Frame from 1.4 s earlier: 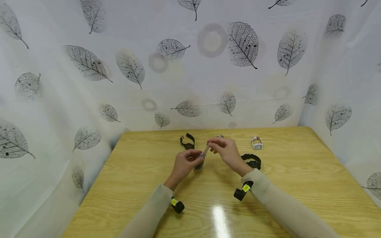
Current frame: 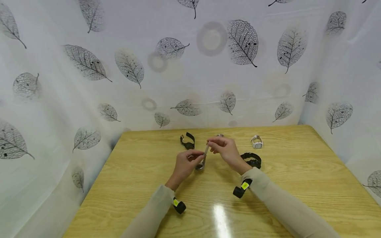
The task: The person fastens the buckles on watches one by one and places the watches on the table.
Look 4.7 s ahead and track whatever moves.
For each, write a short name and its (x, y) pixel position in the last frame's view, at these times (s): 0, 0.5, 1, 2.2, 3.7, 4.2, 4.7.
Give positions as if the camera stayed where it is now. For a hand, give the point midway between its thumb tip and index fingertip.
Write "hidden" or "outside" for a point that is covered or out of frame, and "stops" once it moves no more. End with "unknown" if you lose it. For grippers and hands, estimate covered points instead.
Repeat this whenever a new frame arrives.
right hand: (208, 142) (206, 143) (207, 142) (203, 152) stops

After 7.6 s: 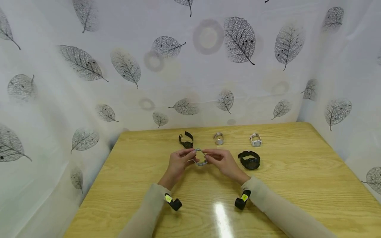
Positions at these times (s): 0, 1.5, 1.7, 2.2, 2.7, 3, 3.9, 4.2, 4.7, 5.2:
left hand: (195, 151) (198, 158) (200, 158) (202, 159) (202, 160) (202, 160) (201, 158) (198, 155) (189, 148) (182, 144)
right hand: (204, 155) (205, 157) (206, 158) (207, 158) (206, 158) (206, 158) (207, 155) (206, 152) (201, 144) (196, 139)

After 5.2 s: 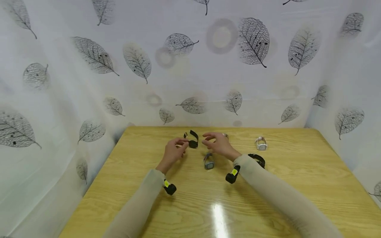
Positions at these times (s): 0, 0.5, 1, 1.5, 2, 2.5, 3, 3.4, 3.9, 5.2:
left hand: (188, 142) (185, 139) (186, 138) (188, 137) (188, 137) (188, 137) (187, 136) (190, 133) (191, 134) (190, 136)
right hand: (202, 139) (198, 137) (198, 137) (196, 137) (196, 138) (195, 138) (196, 136) (198, 131) (201, 129) (201, 136)

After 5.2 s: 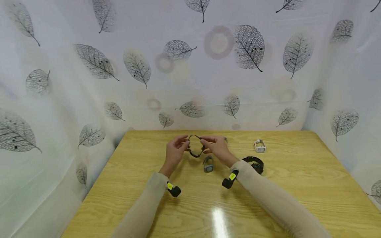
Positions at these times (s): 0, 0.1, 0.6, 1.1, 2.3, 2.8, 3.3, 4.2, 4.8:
right hand: (200, 139) (200, 140) (200, 142) (197, 142) (196, 142) (195, 144) stops

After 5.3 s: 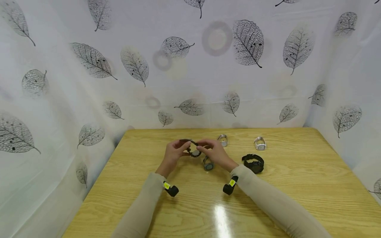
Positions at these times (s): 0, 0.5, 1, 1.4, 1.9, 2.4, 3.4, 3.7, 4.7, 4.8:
left hand: (190, 142) (193, 145) (194, 144) (195, 142) (198, 143) (196, 144) (195, 146) stops
right hand: (196, 146) (195, 147) (195, 147) (197, 142) (192, 138) (188, 141) (200, 138) (201, 139) stops

